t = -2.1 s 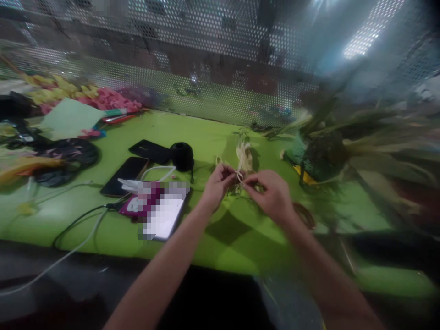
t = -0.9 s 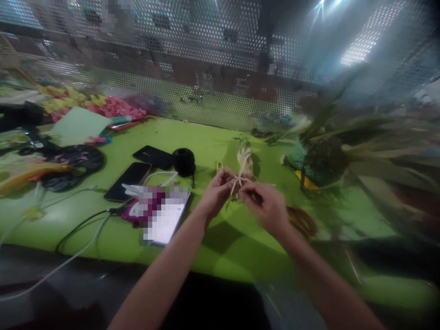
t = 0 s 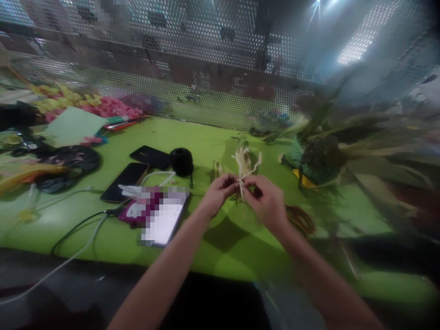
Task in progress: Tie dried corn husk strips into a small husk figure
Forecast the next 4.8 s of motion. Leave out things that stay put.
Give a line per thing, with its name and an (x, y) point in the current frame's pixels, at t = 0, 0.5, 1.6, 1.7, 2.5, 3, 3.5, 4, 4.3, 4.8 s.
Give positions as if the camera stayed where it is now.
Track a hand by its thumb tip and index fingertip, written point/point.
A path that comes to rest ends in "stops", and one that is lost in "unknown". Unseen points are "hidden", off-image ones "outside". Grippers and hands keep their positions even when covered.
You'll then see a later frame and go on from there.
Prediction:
left hand: (241, 184)/(240, 183) (238, 180)/(238, 182) (240, 182)/(240, 184) (241, 183)/(242, 186) (240, 182)/(240, 180) (238, 182)/(239, 179) (235, 176)/(234, 176) (239, 181)/(240, 181) (241, 183)/(243, 186) (244, 188)/(249, 188)
right hand: (244, 189)/(243, 188) (245, 187)/(244, 187) (244, 189)/(238, 184) (247, 186)/(241, 183) (249, 178)/(251, 181) (245, 181)/(247, 183) (245, 180)/(248, 195) (251, 178)/(251, 174) stops

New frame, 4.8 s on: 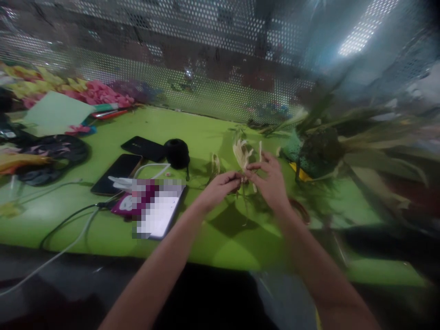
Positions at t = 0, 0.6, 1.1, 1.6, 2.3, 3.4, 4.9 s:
left hand: (242, 181)/(247, 180) (241, 178)/(243, 171) (236, 174)/(240, 174) (237, 175)/(239, 175) (237, 175)/(239, 177) (238, 179)/(240, 181) (240, 184)/(242, 189)
right hand: (246, 171)/(247, 169) (244, 173)/(243, 177) (251, 176)/(246, 174) (262, 165)/(254, 165) (243, 176)/(241, 175) (244, 177)/(244, 177) (247, 183)/(247, 183)

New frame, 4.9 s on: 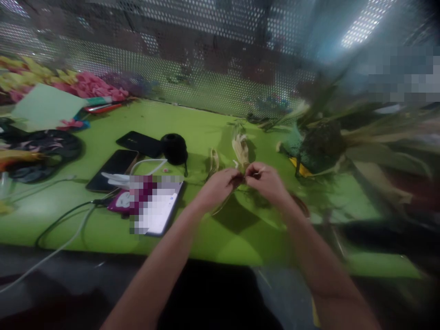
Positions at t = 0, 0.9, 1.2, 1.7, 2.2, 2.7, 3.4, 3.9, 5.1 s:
left hand: (239, 180)/(241, 185) (237, 178)/(239, 182) (238, 178)/(240, 181) (239, 174)/(240, 179) (239, 179)/(240, 181) (237, 171)/(238, 175) (238, 172)/(241, 174) (239, 174)/(240, 178) (239, 179)/(239, 184)
right hand: (247, 179)/(246, 178) (245, 175)/(245, 175) (244, 176)/(245, 176) (244, 175)/(244, 175) (247, 174)/(246, 173) (262, 156)/(257, 155) (249, 170)/(249, 168) (248, 171)/(247, 170) (249, 174)/(245, 175)

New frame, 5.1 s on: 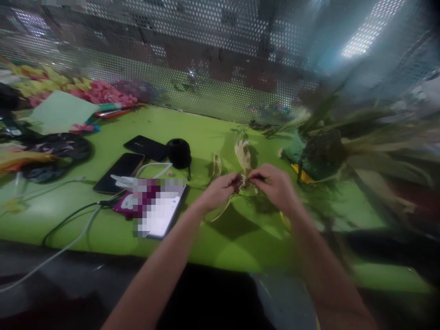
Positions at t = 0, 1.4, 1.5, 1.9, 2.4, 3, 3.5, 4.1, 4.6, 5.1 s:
left hand: (241, 184)/(241, 188) (245, 183)/(243, 183) (245, 183)/(243, 184) (242, 176)/(239, 175) (240, 176)/(239, 174) (236, 176)/(238, 175) (242, 179)/(240, 179) (245, 185)/(250, 183) (249, 191)/(254, 190) (245, 179)/(245, 185)
right hand: (251, 180)/(247, 180) (287, 158)/(289, 161) (290, 159)/(290, 161) (244, 177)/(247, 174) (244, 178)/(245, 176) (246, 175)/(244, 172) (245, 178)/(244, 175) (247, 178)/(246, 174) (252, 172)/(254, 175) (251, 174)/(252, 175)

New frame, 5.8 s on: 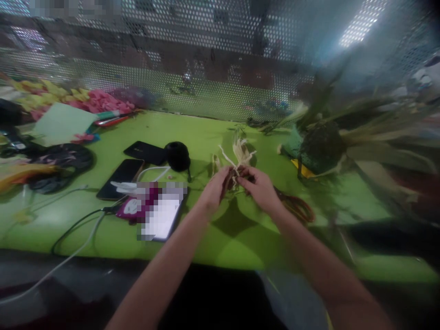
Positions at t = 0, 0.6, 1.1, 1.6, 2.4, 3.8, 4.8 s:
left hand: (230, 166)/(237, 169) (230, 168)/(231, 167) (236, 172)/(236, 172) (242, 177)/(240, 175) (242, 182)/(242, 183) (239, 177)/(239, 178) (235, 178)/(235, 181)
right hand: (236, 179)/(239, 180) (241, 180)/(235, 173) (236, 181)/(234, 181) (242, 172)/(246, 173) (248, 175)/(245, 177) (240, 180)/(244, 176) (241, 179)/(237, 177)

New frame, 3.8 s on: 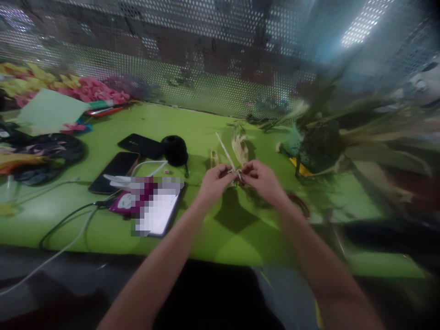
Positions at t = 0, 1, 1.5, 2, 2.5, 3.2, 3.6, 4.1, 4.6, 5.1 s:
left hand: (238, 174)/(237, 175) (233, 175)/(233, 178) (235, 181)/(237, 178) (235, 173)/(230, 168) (241, 176)/(237, 171) (235, 174)/(230, 169) (235, 172)/(229, 170) (237, 174)/(232, 171) (237, 177)/(236, 172) (235, 179)/(238, 173)
right hand: (238, 177)/(242, 173) (239, 176)/(236, 174) (240, 175)/(238, 174) (238, 173)/(240, 173) (237, 172)/(243, 170) (249, 165)/(249, 160) (243, 172)/(242, 164) (244, 172)/(235, 169) (240, 175)/(238, 174) (239, 175)/(237, 168)

